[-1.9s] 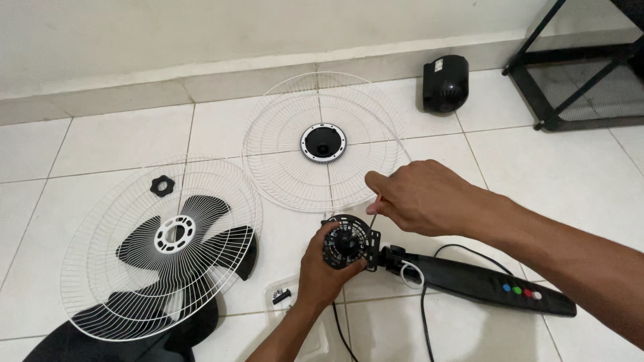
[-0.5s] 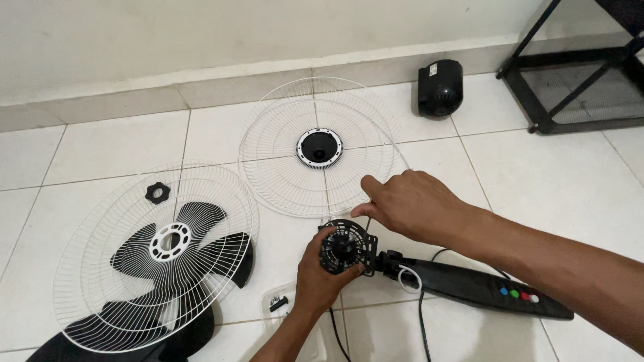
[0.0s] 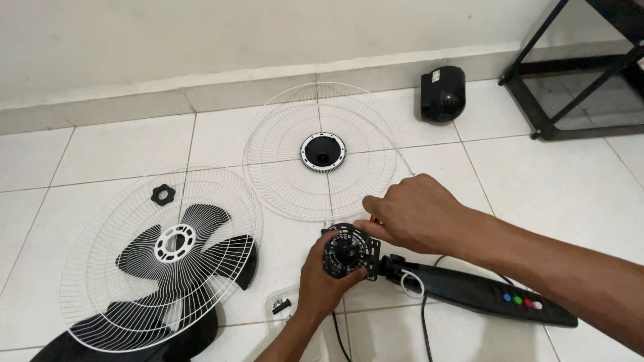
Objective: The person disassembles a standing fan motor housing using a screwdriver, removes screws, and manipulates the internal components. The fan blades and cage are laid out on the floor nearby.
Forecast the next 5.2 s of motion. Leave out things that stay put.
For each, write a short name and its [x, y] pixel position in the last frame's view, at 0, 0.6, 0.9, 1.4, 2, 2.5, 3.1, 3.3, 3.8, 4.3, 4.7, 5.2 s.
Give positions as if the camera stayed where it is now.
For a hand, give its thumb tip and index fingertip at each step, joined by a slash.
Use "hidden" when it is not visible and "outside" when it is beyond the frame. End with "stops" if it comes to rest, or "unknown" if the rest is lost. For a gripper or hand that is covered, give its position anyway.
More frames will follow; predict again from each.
orange-handled screwdriver: [374, 218] [380, 218] [403, 185] [371, 235] [368, 237] [368, 239] [367, 241] [366, 243] [384, 232] [383, 229] [376, 228] [371, 261]
black fan motor with control column: [347, 251] [349, 251] [347, 251] [343, 257] [345, 259] [344, 263] [342, 261] [345, 260] [345, 255] [353, 243] [346, 247] [342, 266]
left hand: [364, 270]/[337, 232] [364, 271]/[337, 233] [360, 270]/[326, 226] [340, 268]/[324, 243] [323, 264]/[324, 264] [323, 270]/[324, 269] [321, 268]/[320, 267] [320, 265]/[315, 258] [276, 311]/[277, 306] [279, 324]/[281, 312] [291, 331]/[292, 325] [290, 288]/[289, 287]
right hand: [368, 227]/[391, 218] [370, 228]/[380, 211] [415, 193]/[424, 184] [369, 258]/[376, 246] [368, 255]/[371, 248] [367, 259]/[371, 253] [366, 260]/[369, 250] [370, 256]/[370, 248] [386, 242]/[384, 235] [388, 246]/[384, 241] [379, 251]/[376, 238] [377, 280]/[376, 255]

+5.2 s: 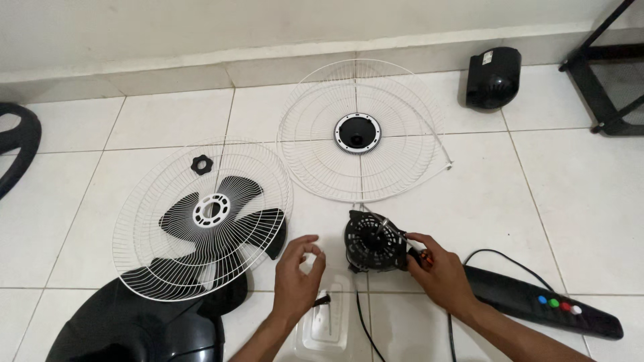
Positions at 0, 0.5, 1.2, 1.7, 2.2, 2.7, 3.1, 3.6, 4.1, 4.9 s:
orange-handled screwdriver: [404, 241] [407, 261] [456, 269] [369, 252] [372, 242] [370, 252] [380, 245] [374, 252] [366, 266] [361, 283]
black fan motor with control column: [374, 242] [380, 252] [378, 260] [376, 241] [377, 242] [380, 243] [378, 244] [377, 247] [376, 252] [373, 256]
left hand: [324, 256]/[322, 255] [365, 244]/[357, 249] [363, 265]/[357, 253] [368, 259]/[364, 255] [369, 266]/[367, 263] [372, 267]/[369, 262] [370, 267]/[362, 260] [366, 270]/[352, 256] [364, 271]/[344, 255] [361, 276]/[349, 259]
right hand: [408, 260]/[409, 236] [420, 282]/[416, 249] [470, 274]/[475, 257] [382, 265]/[379, 254] [377, 259]/[377, 255] [378, 263]/[378, 259] [385, 259]/[387, 255] [382, 266]/[382, 261] [379, 273]/[382, 265] [379, 287]/[380, 277]

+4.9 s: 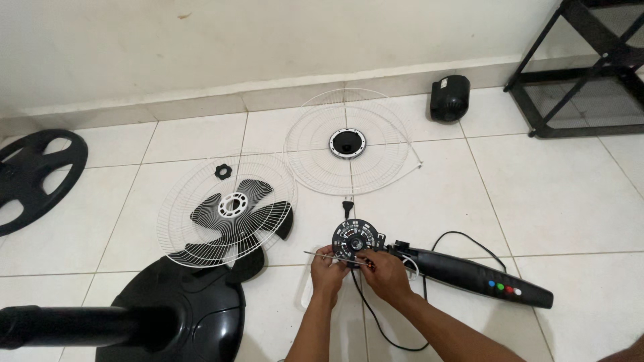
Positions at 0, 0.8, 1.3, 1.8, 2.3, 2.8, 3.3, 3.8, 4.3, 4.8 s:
orange-handled screwdriver: [345, 260] [337, 257] [341, 250] [343, 249] [341, 250] [338, 253] [344, 253] [383, 206] [381, 228] [385, 230]
left hand: [346, 260]/[336, 247] [349, 256]/[336, 245] [350, 254]/[337, 242] [348, 255]/[336, 241] [349, 253]/[338, 241] [350, 252]/[338, 241] [349, 250]/[338, 239] [352, 248]/[336, 227] [354, 249]/[341, 231] [354, 248]/[341, 231]
right hand: [360, 262]/[360, 255] [356, 261]/[356, 255] [356, 257]/[358, 250] [359, 254]/[361, 248] [356, 254]/[358, 247] [354, 253]/[357, 249] [358, 258]/[363, 244] [386, 213]/[386, 205] [384, 232]/[387, 226] [386, 236]/[388, 229]

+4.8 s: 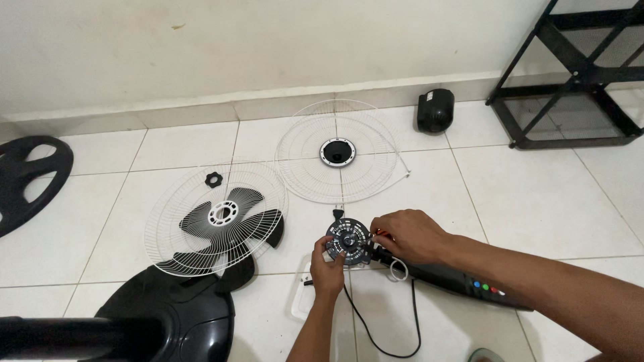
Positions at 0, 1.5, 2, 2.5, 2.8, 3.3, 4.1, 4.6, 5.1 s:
orange-handled screwdriver: [374, 235] [368, 239] [369, 239] [365, 236] [359, 239] [361, 237] [357, 239] stops
right hand: [375, 241]/[377, 235] [380, 239]/[370, 239] [379, 238]/[369, 239] [366, 238]/[371, 228] [359, 236]/[374, 224] [360, 233]/[366, 217] [355, 237]/[371, 223] stops

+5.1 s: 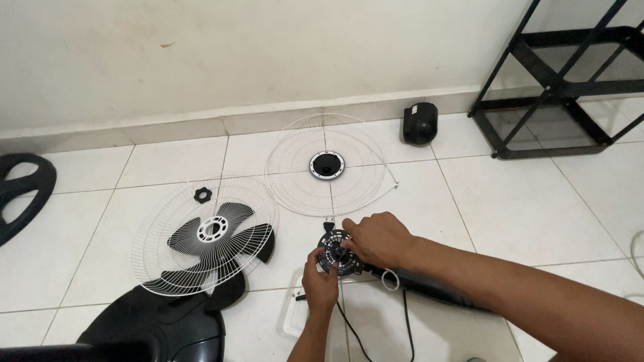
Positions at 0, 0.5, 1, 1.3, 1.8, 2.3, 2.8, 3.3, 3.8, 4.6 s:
orange-handled screwdriver: [346, 250] [342, 251] [350, 240] [351, 243] [346, 246] [340, 250] [331, 253] [331, 252] [334, 239] hidden
right hand: [344, 245]/[356, 232] [340, 246]/[354, 234] [352, 239]/[363, 236] [359, 244]/[370, 239] [363, 252]/[370, 249] [361, 257]/[362, 254] [348, 253]/[350, 249] [348, 253]/[350, 249] [349, 249]/[350, 244] [330, 267]/[335, 254]

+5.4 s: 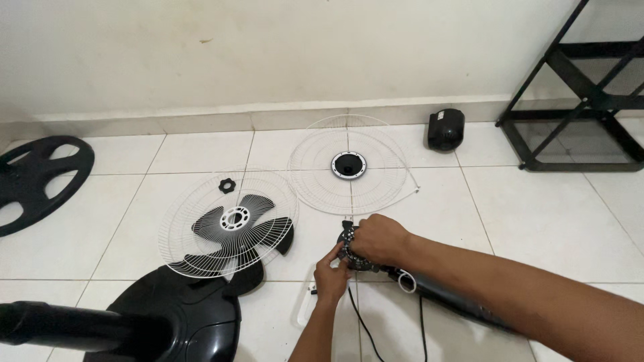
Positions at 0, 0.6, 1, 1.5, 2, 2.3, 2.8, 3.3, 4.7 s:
right hand: [365, 253]/[371, 250] [379, 249]/[371, 246] [382, 249]/[376, 245] [376, 253]/[378, 250] [373, 251]/[377, 252] [372, 251]/[376, 250] [371, 251]/[375, 250] [370, 249]/[374, 249] [371, 259]/[373, 254]

